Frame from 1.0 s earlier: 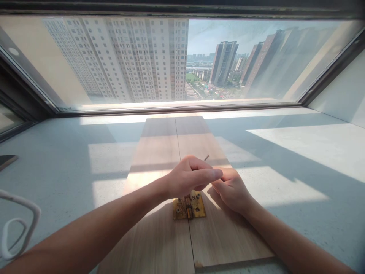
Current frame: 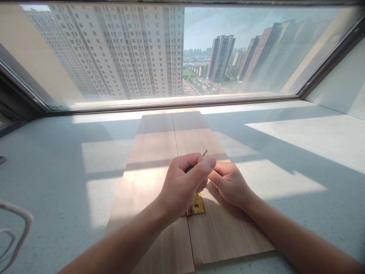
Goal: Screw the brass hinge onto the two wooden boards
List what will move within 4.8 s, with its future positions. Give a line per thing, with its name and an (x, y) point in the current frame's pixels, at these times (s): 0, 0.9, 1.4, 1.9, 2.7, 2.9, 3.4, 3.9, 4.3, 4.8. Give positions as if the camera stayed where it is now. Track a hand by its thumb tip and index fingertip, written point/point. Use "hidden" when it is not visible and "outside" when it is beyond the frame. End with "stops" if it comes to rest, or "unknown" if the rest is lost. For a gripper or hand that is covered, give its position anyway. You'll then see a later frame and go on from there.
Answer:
black-handled screwdriver: (193, 177) (199, 174) (202, 178) (205, 175) (199, 172) (200, 176) (202, 175) (197, 171) (198, 180) (199, 168)
left hand: (219, 157)/(195, 179) (207, 173)/(211, 172) (200, 177)/(208, 185) (205, 174)/(215, 180) (202, 173)/(212, 178) (199, 173)/(220, 175) (203, 175)/(226, 178) (196, 170)/(214, 170) (206, 175)/(228, 174) (199, 176)/(218, 148)
right hand: (204, 167)/(214, 182) (203, 168)/(218, 183) (204, 169)/(213, 183) (204, 169)/(212, 183) (204, 169)/(212, 184) (204, 169)/(215, 184) (204, 169)/(214, 184) (203, 169)/(213, 183) (204, 169)/(208, 182) (209, 165)/(207, 178)

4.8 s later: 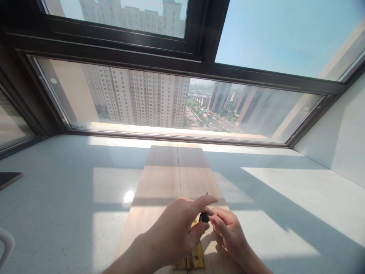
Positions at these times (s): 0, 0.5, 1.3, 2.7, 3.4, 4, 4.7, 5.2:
black-handled screwdriver: (204, 220) (204, 232) hidden (210, 226) (205, 230) (209, 230) (202, 238) (203, 239)
left hand: (203, 228)/(219, 204) (206, 243)/(224, 204) (137, 200)/(139, 205) (137, 203)/(137, 209) stops
right hand: (210, 214)/(207, 227) (205, 226)/(197, 227) unknown

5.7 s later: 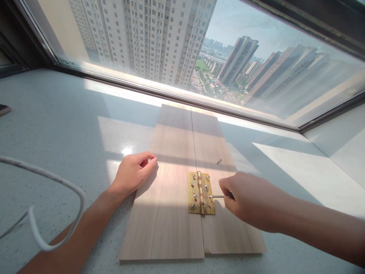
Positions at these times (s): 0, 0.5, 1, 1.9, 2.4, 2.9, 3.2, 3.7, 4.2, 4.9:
black-handled screwdriver: (226, 196) (222, 198) (226, 197) (223, 193) (217, 196) (217, 198) (214, 198) (224, 195) (219, 197) (217, 198)
right hand: (235, 200)/(238, 205) (244, 202)/(243, 212) (242, 194)/(236, 199) (235, 194)/(233, 199) (236, 191)/(240, 203) (245, 206)/(234, 209) (235, 196)/(237, 207) (228, 197)/(232, 201) (235, 197)/(238, 207) (239, 211)/(240, 225)

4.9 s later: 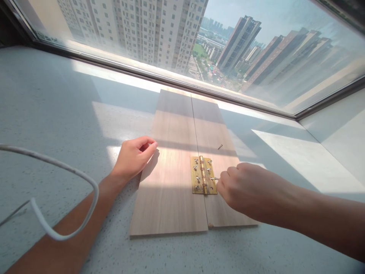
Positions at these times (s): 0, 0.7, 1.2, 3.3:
black-handled screwdriver: (220, 179) (224, 178) (216, 179) (229, 178)
right hand: (242, 189)/(242, 201) (248, 183)/(242, 191) (234, 178)/(233, 188) (237, 176)/(247, 184)

